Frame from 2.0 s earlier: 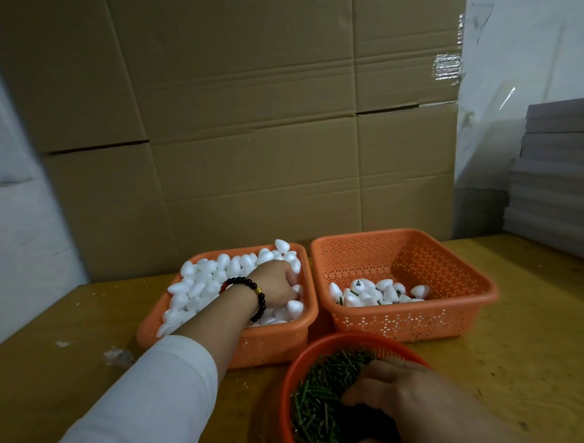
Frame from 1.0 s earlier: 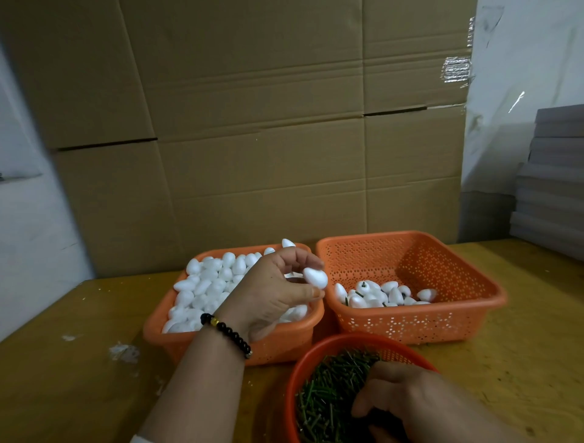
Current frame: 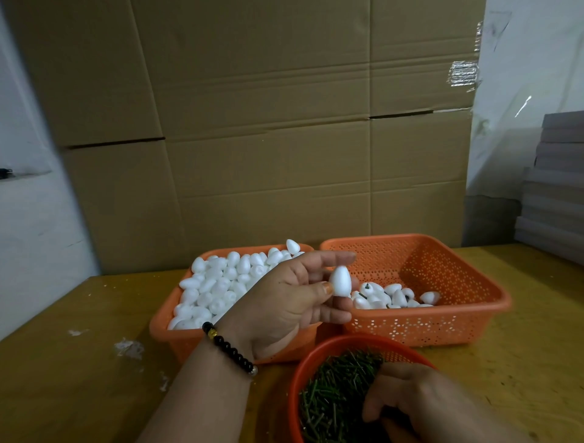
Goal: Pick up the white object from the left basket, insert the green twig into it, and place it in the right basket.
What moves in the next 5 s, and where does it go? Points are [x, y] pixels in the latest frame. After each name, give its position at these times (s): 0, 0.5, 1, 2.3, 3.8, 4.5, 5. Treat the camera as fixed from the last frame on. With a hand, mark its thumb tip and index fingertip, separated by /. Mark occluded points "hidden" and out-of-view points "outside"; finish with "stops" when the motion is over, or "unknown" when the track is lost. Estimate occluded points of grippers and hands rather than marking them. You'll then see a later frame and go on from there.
white foam bud: [341, 281] [343, 286] [346, 280] [365, 318] [379, 329] stops
left hand: [335, 288]/[357, 263] [347, 287]/[346, 275] [350, 296]/[361, 267] [367, 329]/[375, 306] [382, 337]/[386, 317] [388, 334]/[391, 315] [386, 334]/[390, 315]
right hand: [371, 416]/[351, 408] [370, 389]/[377, 380] [374, 368]/[379, 363] [414, 338]/[399, 326] [393, 348]/[409, 343] [401, 346]/[414, 337] [399, 343]/[412, 335]

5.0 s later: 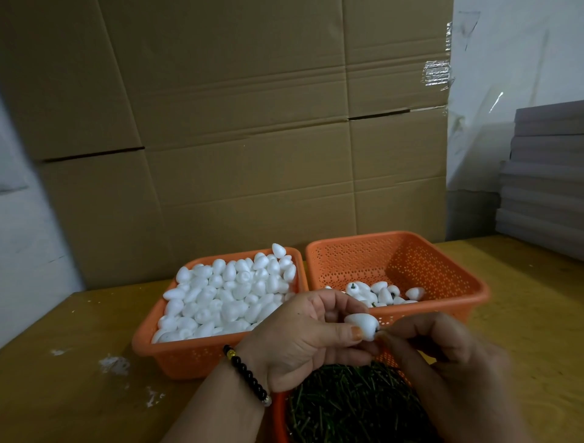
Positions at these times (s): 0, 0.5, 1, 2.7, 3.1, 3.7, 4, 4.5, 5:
white foam bud: [362, 326] [361, 324] [348, 297] hidden hidden hidden hidden hidden hidden
green twig: [378, 330] [376, 330] [353, 294] hidden hidden hidden hidden hidden hidden
left hand: [365, 333]/[370, 314] [362, 334]/[370, 314] [351, 304]/[364, 280] unknown

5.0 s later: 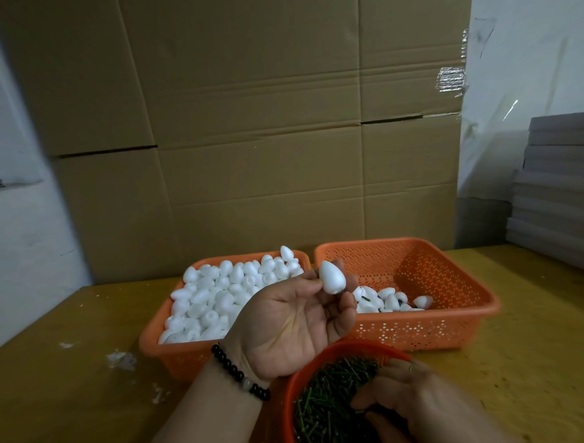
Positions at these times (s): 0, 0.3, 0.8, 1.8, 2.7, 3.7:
white foam bud: hidden hidden [333, 275] [374, 311] [384, 323] [374, 313]
green twig: hidden hidden [370, 402] [398, 322] [396, 328] [386, 313]

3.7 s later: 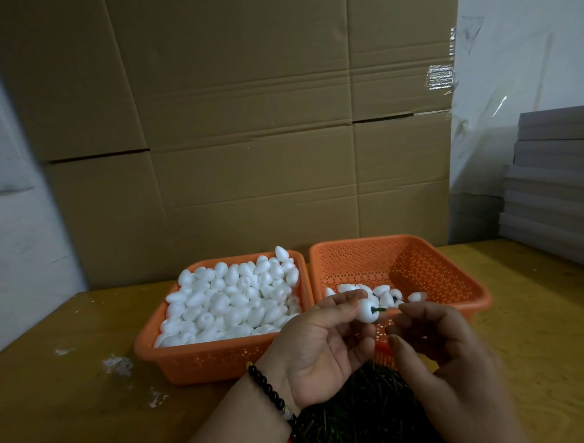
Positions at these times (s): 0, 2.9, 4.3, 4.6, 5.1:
white foam bud: hidden hidden [322, 283] [327, 292] [353, 315]
green twig: hidden hidden [361, 362] [372, 344] [379, 328]

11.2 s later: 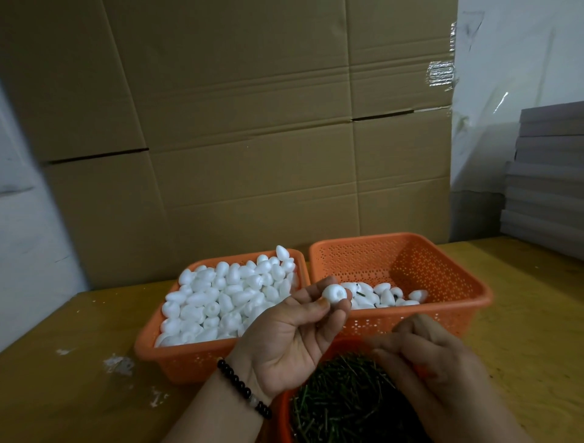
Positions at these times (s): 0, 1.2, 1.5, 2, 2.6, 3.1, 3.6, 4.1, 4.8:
white foam bud: [334, 295] [350, 309] [352, 312] [361, 320] [362, 323] [366, 327] [367, 329] [368, 329] [350, 304]
green twig: hidden [398, 332] [412, 324] [385, 330] [381, 329] [386, 333] [386, 335] [386, 334] [361, 306]
left hand: [339, 308]/[346, 287] [351, 319]/[364, 302] [353, 322]/[369, 307] [363, 335]/[363, 308] [369, 337]/[366, 313] [372, 343]/[366, 315] [376, 346]/[367, 317] [376, 346]/[367, 316] [355, 312]/[368, 299]
right hand: [373, 354]/[360, 343] [399, 346]/[411, 342] [407, 324]/[406, 315] [380, 336]/[384, 324] [387, 340]/[382, 329] [386, 347]/[391, 333] [387, 346]/[393, 337] [385, 346]/[393, 336] [381, 349]/[396, 322]

